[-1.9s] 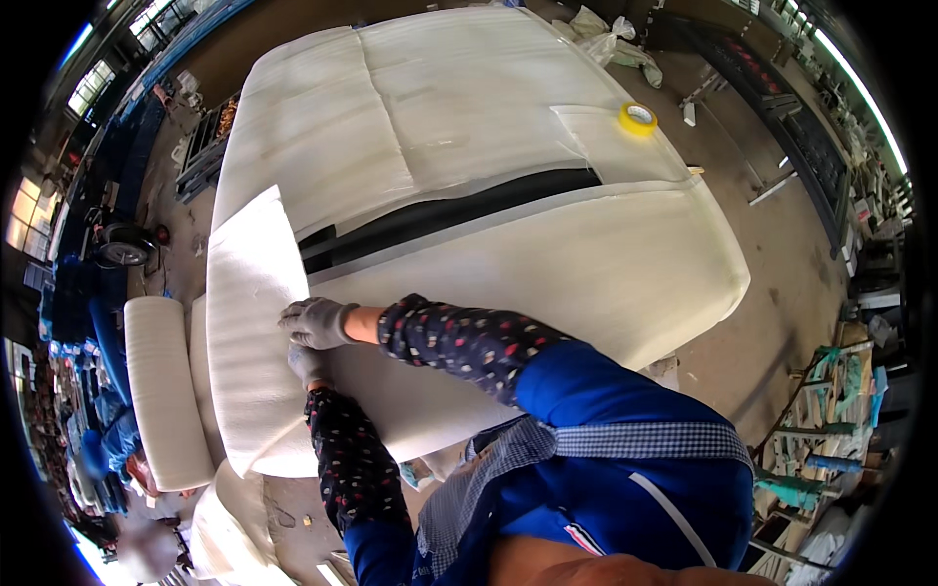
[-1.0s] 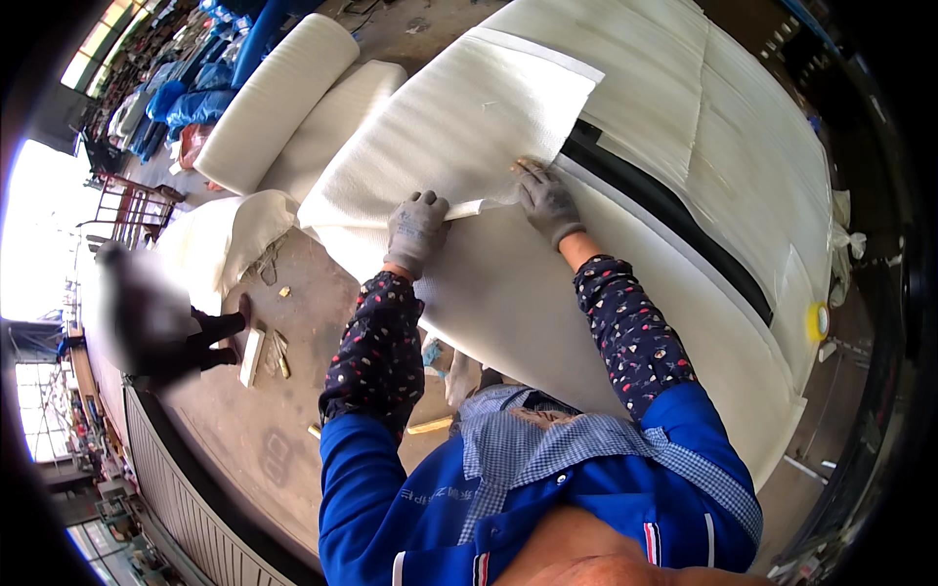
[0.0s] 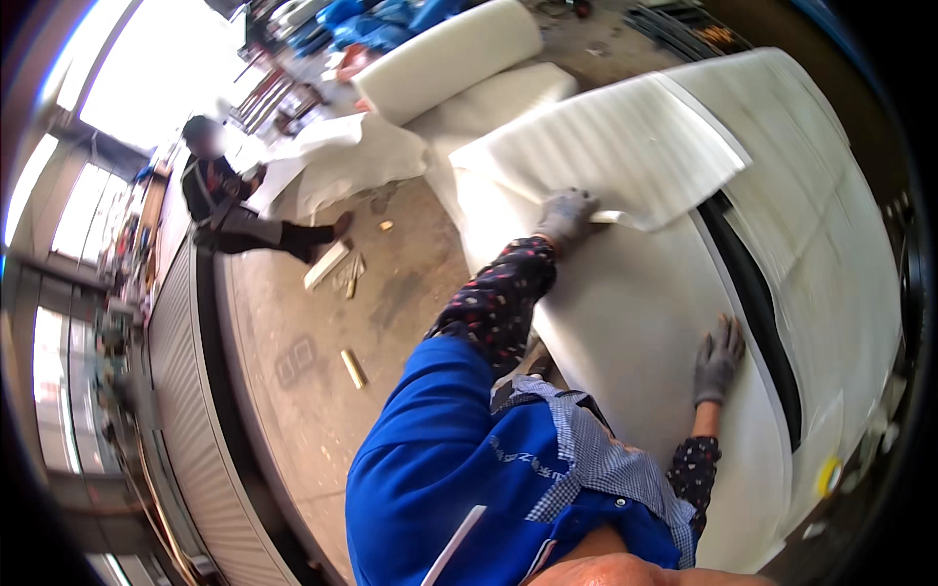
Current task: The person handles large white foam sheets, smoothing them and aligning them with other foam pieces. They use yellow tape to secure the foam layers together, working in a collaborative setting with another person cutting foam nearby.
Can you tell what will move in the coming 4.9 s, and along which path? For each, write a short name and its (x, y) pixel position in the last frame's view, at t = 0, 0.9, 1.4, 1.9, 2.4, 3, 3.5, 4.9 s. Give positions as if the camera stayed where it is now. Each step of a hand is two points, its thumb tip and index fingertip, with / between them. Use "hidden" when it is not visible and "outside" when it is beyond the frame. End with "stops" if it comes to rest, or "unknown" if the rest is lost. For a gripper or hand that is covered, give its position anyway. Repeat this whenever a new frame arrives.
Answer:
left hand: (604, 225)/(592, 213) (617, 219)/(606, 207) (616, 218)/(608, 207) (619, 220)/(609, 206) (616, 215)/(613, 204) (589, 203)/(587, 192) (628, 227)/(620, 213) (487, 200)/(464, 177)
right hand: (709, 334)/(726, 315) (727, 327)/(738, 310) (728, 328)/(739, 312) (730, 328)/(740, 312) (730, 336)/(741, 319) (712, 326)/(725, 309) (733, 342)/(744, 326) (640, 196)/(646, 213)

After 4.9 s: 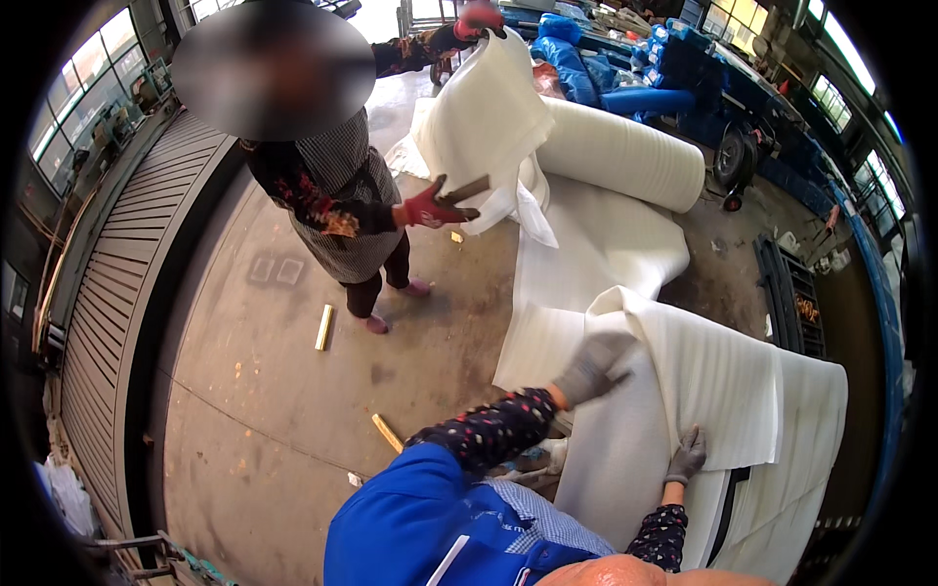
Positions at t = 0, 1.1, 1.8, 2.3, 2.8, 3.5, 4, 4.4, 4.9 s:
left hand: (624, 365)/(625, 332) (374, 94)/(359, 81) (435, 446)/(433, 441) (468, 441)/(467, 433) (449, 430)/(449, 426) (449, 444)/(450, 442) (449, 450)/(449, 447) (447, 464)/(443, 458) (432, 491)/(426, 483)

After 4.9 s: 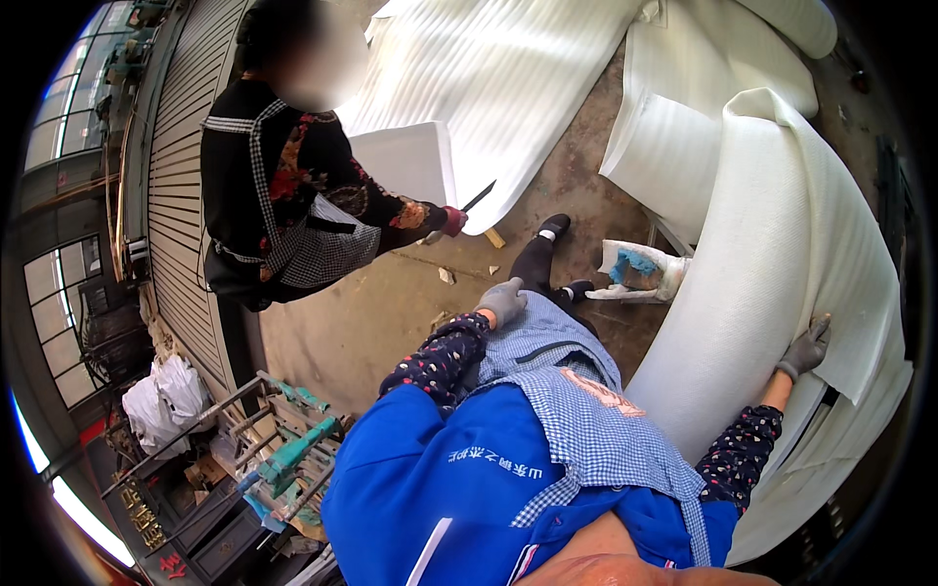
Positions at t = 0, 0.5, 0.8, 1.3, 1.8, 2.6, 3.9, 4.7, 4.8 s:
white foam wrapping sheet: (828, 242) (831, 244) (835, 241) (833, 246) (846, 289) (837, 246) stops
left hand: (524, 297)/(519, 286) (525, 297)/(520, 290) (526, 297)/(521, 290) (524, 294)/(521, 284) (530, 268)/(533, 264) (552, 279)/(549, 268) stops

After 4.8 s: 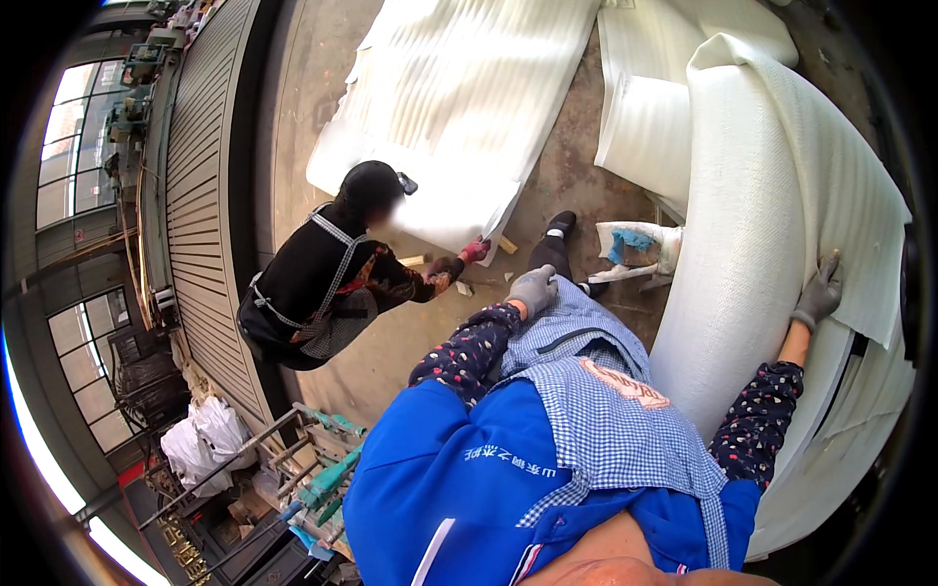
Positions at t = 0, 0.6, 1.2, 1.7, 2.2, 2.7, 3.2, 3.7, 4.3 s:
left hand: (554, 283)/(552, 273) (555, 284)/(552, 274) (554, 283)/(552, 274) (554, 283)/(552, 274) (501, 302)/(501, 292) (507, 301)/(505, 292) (489, 299)/(488, 291) (520, 313)/(518, 305) (525, 289)/(524, 283)

